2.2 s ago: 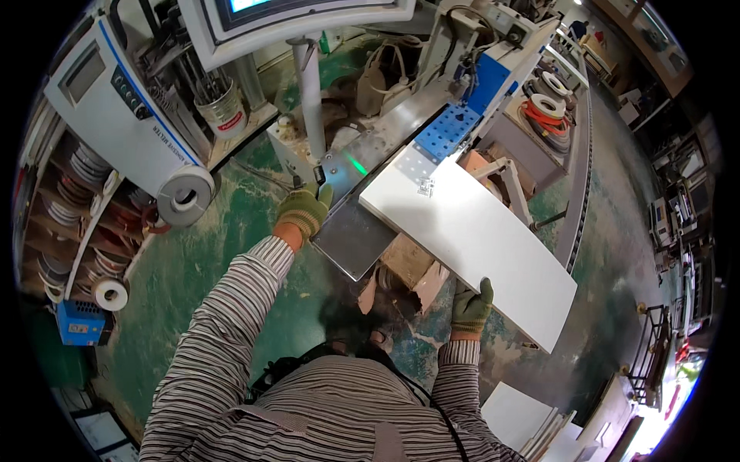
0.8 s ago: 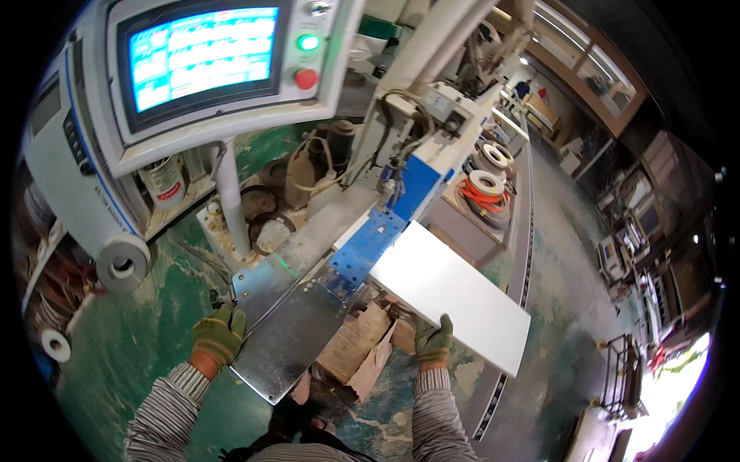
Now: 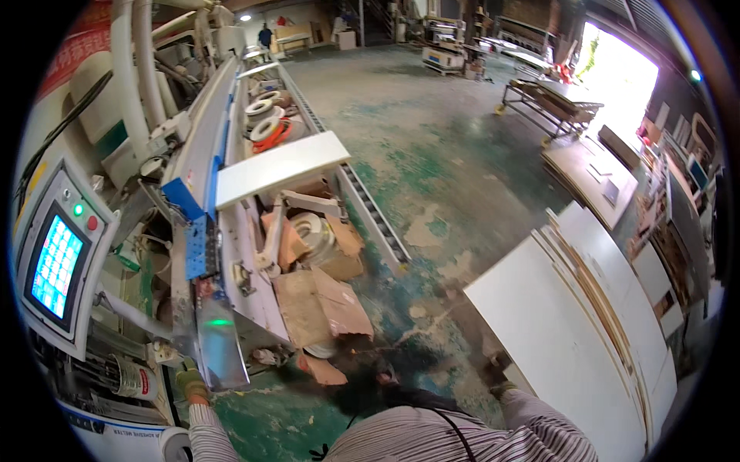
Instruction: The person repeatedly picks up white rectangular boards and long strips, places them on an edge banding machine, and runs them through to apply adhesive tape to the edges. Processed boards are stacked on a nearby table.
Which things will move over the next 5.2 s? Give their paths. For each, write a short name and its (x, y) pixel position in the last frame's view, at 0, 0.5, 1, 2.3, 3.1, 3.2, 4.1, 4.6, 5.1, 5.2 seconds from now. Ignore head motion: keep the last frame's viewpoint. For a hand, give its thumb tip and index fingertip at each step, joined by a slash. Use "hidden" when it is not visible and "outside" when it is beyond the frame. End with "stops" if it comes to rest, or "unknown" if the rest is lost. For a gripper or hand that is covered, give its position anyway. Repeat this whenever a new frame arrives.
short narrow white strip: hidden (603, 322) (603, 322) (562, 324) (562, 324) (562, 324) (562, 324) (493, 311) (405, 299) (373, 311)
narrow white strip: hidden (602, 281) (602, 281) (602, 281) (585, 267) (585, 270) (558, 299) (535, 302) (436, 293) (399, 300)
left hand: (186, 367)/(186, 374) (321, 347)/(312, 337) (459, 359)/(452, 355) (468, 359)/(454, 356) (486, 357)/(472, 352) (487, 355)/(474, 350) (510, 356)/(498, 350) (532, 334)/(527, 335) (463, 313)/(462, 309) (422, 313)/(423, 311)
right hand: (483, 390)/(491, 392) (482, 437)/(488, 435) (577, 349)/(583, 348) (569, 345)/(575, 336) (605, 313)/(612, 304) (604, 314)/(611, 306) (566, 360)/(573, 347) (543, 391)/(548, 376) (528, 369)/(527, 344) (519, 351)/(511, 321)

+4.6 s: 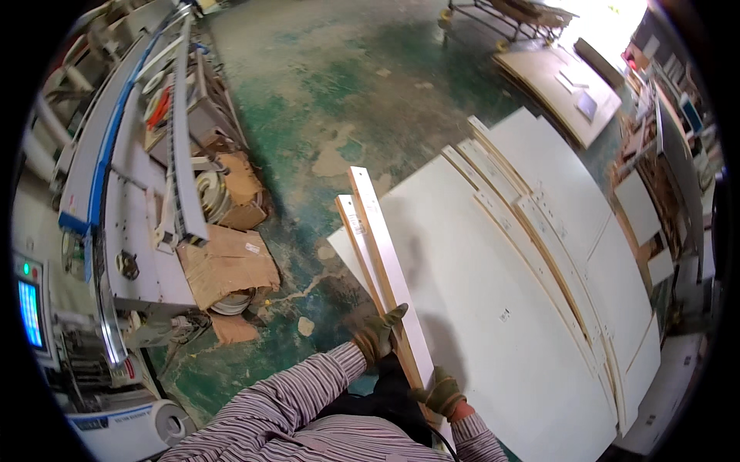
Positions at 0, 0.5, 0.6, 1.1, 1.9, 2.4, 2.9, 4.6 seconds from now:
short narrow white strip: (369, 266) (223, 267) (191, 283) (135, 313) (133, 297) (146, 274) (141, 257) (153, 255)
narrow white strip: (393, 271) (204, 272) (184, 277) (140, 290) (122, 282) (149, 253) (152, 238) (172, 229)
left hand: (396, 314)/(400, 309) (216, 302)/(232, 292) (176, 299)/(189, 295) (120, 300)/(129, 292) (118, 276)/(126, 272) (127, 265)/(136, 259) (118, 260)/(133, 254) (113, 257)/(117, 254)
right hand: (408, 395)/(430, 369) (319, 388)/(328, 350) (293, 364)/(294, 317) (185, 264)/(180, 244) (134, 272)/(137, 252) (156, 226)/(156, 216) (148, 225)/(157, 216) (142, 219)/(148, 216)

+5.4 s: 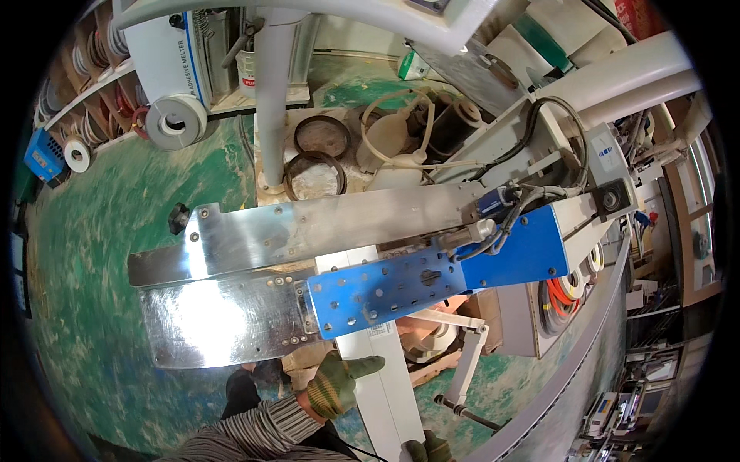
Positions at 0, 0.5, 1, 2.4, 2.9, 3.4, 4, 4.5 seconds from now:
short narrow white strip: (364, 364) (378, 354) (432, 369) (557, 423) hidden hidden hidden hidden
narrow white strip: (391, 360) (400, 350) (436, 361) (556, 438) hidden hidden hidden hidden
left hand: (380, 375)/(386, 357) (412, 353)/(414, 337) (454, 328)/(456, 317) (285, 439)/(274, 435) outside outside outside outside
right hand: (409, 442)/(413, 434) (433, 428)/(433, 421) (469, 402)/(469, 398) outside outside outside outside outside

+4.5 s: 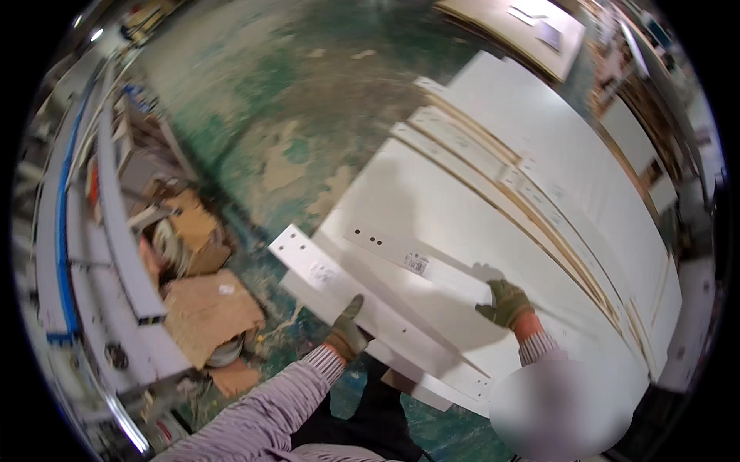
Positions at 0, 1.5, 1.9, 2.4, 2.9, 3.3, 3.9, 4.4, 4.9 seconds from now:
wider white drilled strip: (376, 318) (123, 370) (112, 367) (107, 364) (111, 363) (116, 361) (118, 346) (119, 330) (109, 307)
long narrow white drilled strip: (474, 288) (123, 334) (130, 316) (125, 318) (132, 314) (135, 314) (139, 297) (140, 284) (124, 267)
left hand: (359, 296)/(372, 296) (126, 362)/(126, 354) (114, 368)/(115, 358) (107, 368)/(108, 358) (106, 370)/(107, 362) (106, 370)/(106, 360) (102, 358)/(104, 350) (100, 342)/(102, 337) (89, 321)/(92, 315)
right hand: (480, 309)/(491, 280) (120, 358)/(118, 326) (116, 324)/(121, 316) (111, 332)/(116, 322) (114, 330)/(116, 316) (110, 330)/(115, 320) (111, 315)/(113, 306) (106, 303)/(109, 293) (92, 288)/(96, 284)

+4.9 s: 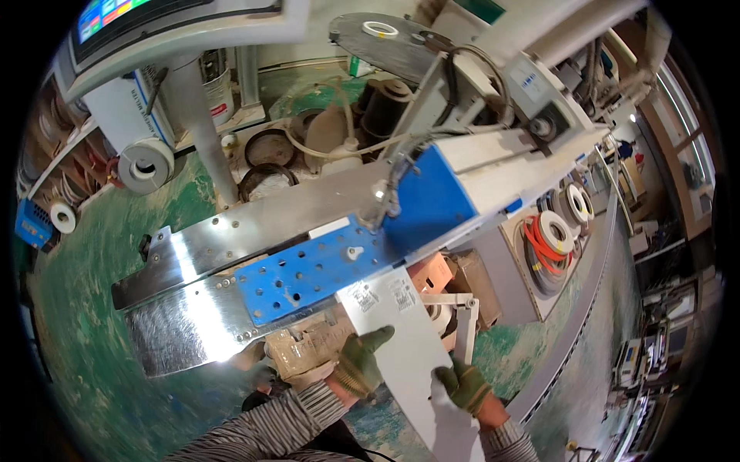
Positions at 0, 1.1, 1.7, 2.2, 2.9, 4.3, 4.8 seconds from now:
wider white drilled strip: (393, 352) (545, 347) (545, 347) (545, 347) hidden hidden hidden
long narrow white drilled strip: (430, 346) (567, 360) (567, 360) (567, 360) hidden hidden hidden
left hand: (392, 331)/(398, 317) (326, 407)/(318, 406) outside outside outside outside outside
right hand: (437, 375)/(439, 369) outside outside outside unknown

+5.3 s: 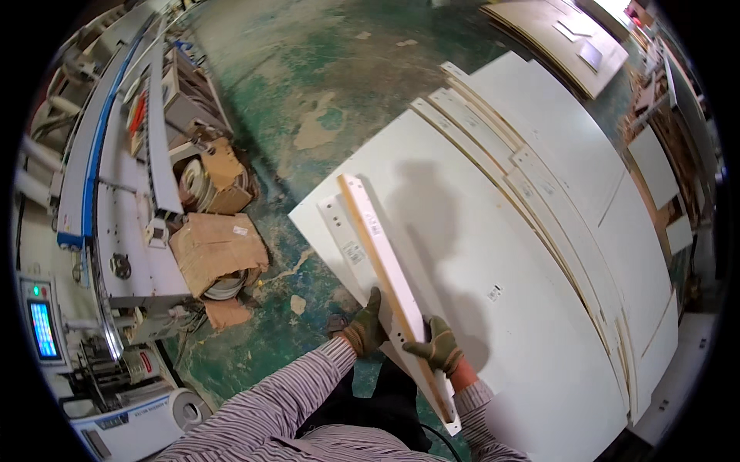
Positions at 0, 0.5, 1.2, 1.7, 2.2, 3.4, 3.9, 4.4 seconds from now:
narrow white drilled strip: (376, 295) (288, 276) (167, 238) (158, 221) (153, 211) (150, 228) stops
wider white drilled strip with label: (399, 289) (221, 281) (119, 295) (124, 269) (112, 273) stops
left hand: (387, 301)/(401, 303) (304, 340)/(311, 313) (117, 294)/(130, 277) (113, 277)/(127, 264) (110, 271)/(119, 261) (111, 271)/(119, 263) (113, 271)/(119, 264) (109, 279)/(114, 262)
right hand: (403, 347)/(418, 322) (290, 395)/(316, 328) (160, 311)/(172, 296) (152, 242)/(150, 242) (129, 224)/(138, 216) (134, 229)/(139, 223) (125, 233)/(131, 229) (123, 237)/(129, 231)

